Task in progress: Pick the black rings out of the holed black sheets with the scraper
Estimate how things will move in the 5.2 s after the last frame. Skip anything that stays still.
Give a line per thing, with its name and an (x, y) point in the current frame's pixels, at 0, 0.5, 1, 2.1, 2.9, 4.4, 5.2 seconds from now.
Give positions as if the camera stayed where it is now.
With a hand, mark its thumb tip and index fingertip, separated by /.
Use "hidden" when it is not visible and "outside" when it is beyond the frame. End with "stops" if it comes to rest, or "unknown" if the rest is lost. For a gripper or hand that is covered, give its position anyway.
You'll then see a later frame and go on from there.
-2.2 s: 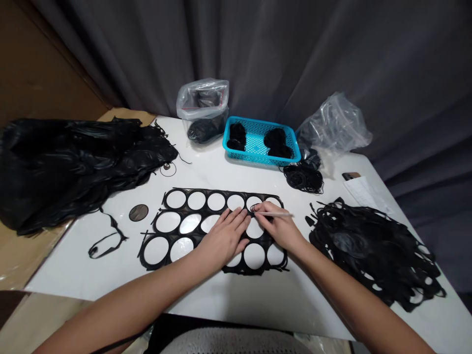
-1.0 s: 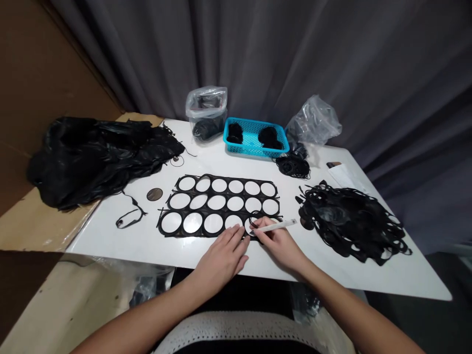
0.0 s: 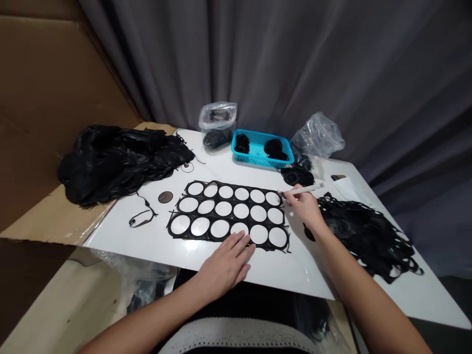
white pen-shaped scraper: (302, 190) (258, 231) (255, 244) (259, 209) (273, 174) (272, 166) (239, 191)
bunch of thin black rings: (284, 198) (240, 228) (238, 231) (239, 209) (261, 178) (253, 173) (223, 192)
left hand: (248, 263)/(255, 246) (236, 265)/(239, 247) (235, 263)/(240, 245) (239, 239)/(239, 222) (237, 238)/(240, 223) (232, 220)/(233, 201) (226, 220)/(223, 203)
right hand: (283, 191)/(288, 198) (242, 236)/(244, 242) (242, 244)/(238, 247) (243, 215)/(242, 218) (265, 175)/(264, 178) (256, 169)/(263, 175) (226, 196)/(227, 200)

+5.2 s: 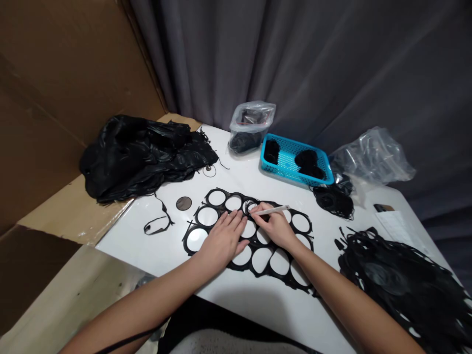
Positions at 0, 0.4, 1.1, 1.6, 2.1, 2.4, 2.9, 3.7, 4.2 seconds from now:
white pen-shaped scraper: (270, 210) (260, 230) (313, 199) (319, 226) (305, 285) (281, 229) (266, 238) (299, 213) (265, 266)
bunch of thin black rings: (251, 207) (250, 208) (272, 214) (274, 233) (271, 277) hidden hidden (268, 218) (252, 251)
left hand: (249, 239)/(247, 219) (248, 240)/(247, 219) (265, 227)/(263, 195) (270, 244)/(269, 203) (264, 257)/(266, 235) (239, 254)/(245, 242) (234, 264)/(243, 246) (234, 265)/(242, 248) (230, 292)/(237, 273)
right hand: (253, 213)/(253, 217) (252, 220)/(247, 221) (284, 206)/(295, 211) (297, 228)/(303, 232) (300, 307)/(288, 295) (259, 234)/(264, 239) (248, 238)/(250, 246) (272, 214)/(279, 221) (243, 269)/(245, 275)

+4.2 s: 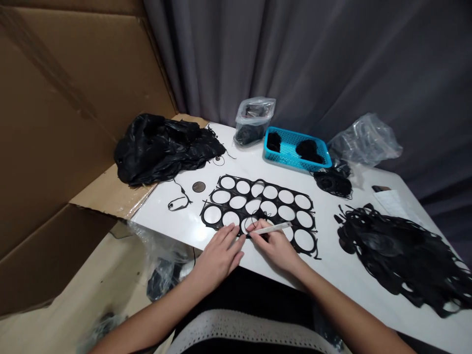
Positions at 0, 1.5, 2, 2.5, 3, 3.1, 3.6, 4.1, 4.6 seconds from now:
white pen-shaped scraper: (270, 228) (250, 224) (243, 251) (276, 182) (282, 193) (281, 195) (283, 206) (290, 188) (255, 203)
bunch of thin black rings: (259, 217) (234, 221) (230, 223) (255, 190) (253, 207) (253, 207) (259, 216) (268, 192) (243, 201)
left hand: (242, 252)/(247, 238) (229, 251)/(232, 235) (227, 250)/(233, 236) (231, 236)/(234, 227) (255, 210)/(256, 191) (256, 210)/(257, 191) (249, 208)/(250, 193) (239, 213)/(243, 207) (234, 227)/(237, 214)
right hand: (252, 232)/(254, 237) (235, 229)/(240, 235) (238, 234)/(231, 239) (258, 186)/(270, 193) (261, 199)/(272, 206) (261, 201)/(272, 208) (271, 209)/(273, 211) (269, 193)/(276, 199) (240, 207)/(243, 213)

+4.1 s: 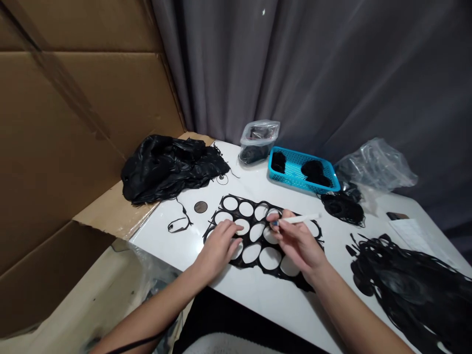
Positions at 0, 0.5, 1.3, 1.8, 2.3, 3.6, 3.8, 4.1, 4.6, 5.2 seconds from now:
white pen-shaped scraper: (297, 218) (259, 229) (262, 231) (254, 255) (291, 190) (277, 185) (285, 177) (263, 183) (241, 202) (270, 173)
bunch of thin black rings: (274, 221) (247, 226) (242, 225) (241, 228) (268, 195) (265, 186) (270, 189) (246, 191) (234, 201) (260, 179)
left hand: (242, 241)/(247, 233) (236, 255)/(240, 240) (236, 254)/(240, 237) (233, 253)/(240, 239) (234, 244)/(241, 237) (243, 235)/(244, 220) (243, 234)/(245, 219) (235, 229)/(232, 213) stops
right hand: (275, 223)/(282, 229) (243, 233)/(247, 239) (246, 233)/(249, 239) (245, 240)/(241, 243) (270, 192)/(279, 197) (268, 189)/(269, 193) (266, 180)/(272, 184) (246, 186)/(253, 189) (229, 209)/(235, 211) (254, 177)/(257, 182)

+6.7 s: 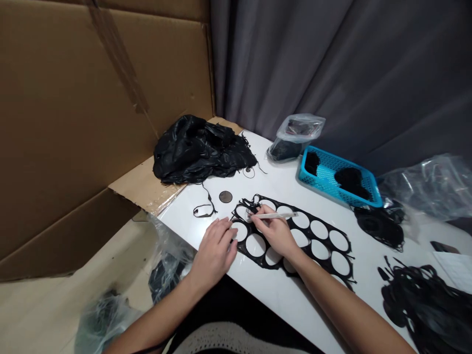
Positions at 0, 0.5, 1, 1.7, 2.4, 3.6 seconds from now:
white pen-shaped scraper: (273, 215) (260, 239) (260, 247) (431, 259) outside (470, 315)
bunch of thin black rings: (254, 209) (246, 228) (244, 224) (361, 264) (442, 266) (382, 246)
left hand: (235, 242)/(240, 233) (232, 259)/(240, 247) (231, 259)/(240, 248) (373, 272)/(367, 236) (440, 250)/(421, 224) (394, 225)/(383, 238)
right hand: (252, 216)/(257, 224) (243, 240)/(250, 249) (258, 228)/(256, 235) (400, 265)/(393, 266) outside (400, 280)/(395, 290)

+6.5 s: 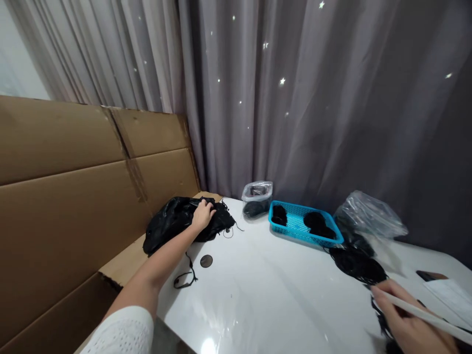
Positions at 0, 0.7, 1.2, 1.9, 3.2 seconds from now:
white pen-shaped scraper: hidden (359, 297) (314, 206) outside outside
black sheet with mesh-filled circles: (203, 211) (201, 186) (277, 248) (349, 251) (294, 300)
left hand: (217, 212)/(215, 206) (203, 150)/(202, 155) (298, 189)/(282, 195) (267, 235)/(259, 241) (242, 283)/(240, 264)

